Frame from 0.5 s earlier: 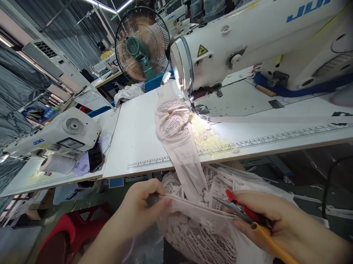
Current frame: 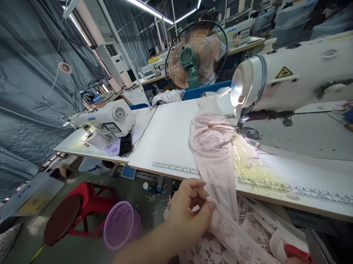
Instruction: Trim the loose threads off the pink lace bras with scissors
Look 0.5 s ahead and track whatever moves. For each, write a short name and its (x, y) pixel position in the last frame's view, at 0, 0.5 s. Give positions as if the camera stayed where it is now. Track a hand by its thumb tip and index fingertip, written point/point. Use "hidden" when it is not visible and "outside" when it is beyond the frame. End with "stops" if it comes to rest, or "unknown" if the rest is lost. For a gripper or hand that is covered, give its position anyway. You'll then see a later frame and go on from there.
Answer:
pink lace bra: (232, 243) outside
left hand: (213, 207)/(203, 186) (263, 236)/(261, 202)

